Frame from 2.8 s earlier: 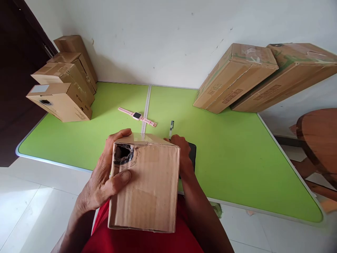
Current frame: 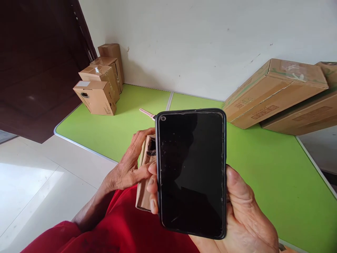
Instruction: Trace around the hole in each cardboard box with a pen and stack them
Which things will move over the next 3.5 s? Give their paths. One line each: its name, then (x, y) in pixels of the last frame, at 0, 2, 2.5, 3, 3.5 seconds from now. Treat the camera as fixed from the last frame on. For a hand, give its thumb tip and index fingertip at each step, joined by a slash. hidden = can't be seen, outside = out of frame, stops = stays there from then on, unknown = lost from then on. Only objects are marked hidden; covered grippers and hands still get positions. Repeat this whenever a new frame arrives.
plain brown cardboard box with a corner hole: (148, 172) (174, 177) (175, 174) (162, 148) (98, 132)
black smartphone: (192, 174) hidden (216, 169) (217, 163) hidden
left hand: (160, 166)/(159, 131) (162, 160)/(160, 130) (158, 154)/(159, 129) (139, 136)/(141, 128) (78, 129)/(86, 128)

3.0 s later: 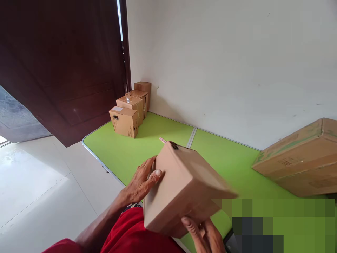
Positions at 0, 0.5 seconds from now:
plain brown cardboard box with a corner hole: (182, 190) (120, 151)
left hand: (160, 169)/(160, 158) (107, 146)/(110, 144)

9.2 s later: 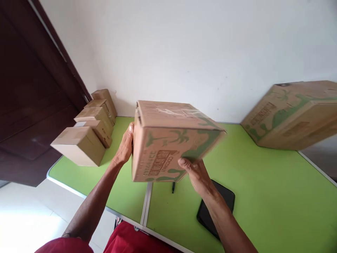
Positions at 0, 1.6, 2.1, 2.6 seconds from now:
green-printed coconut carton marked 2422: (174, 141) (173, 146) (176, 154) (135, 125)
left hand: (131, 127)/(135, 135) (164, 140)/(148, 116) (150, 140)/(162, 139) (108, 123)/(119, 119)

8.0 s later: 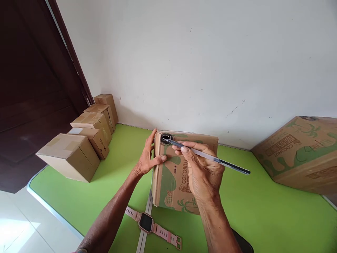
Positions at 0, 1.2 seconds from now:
black and grey pen: (205, 156) (326, 161)
right hand: (182, 146)/(184, 145) (288, 147)/(262, 154)

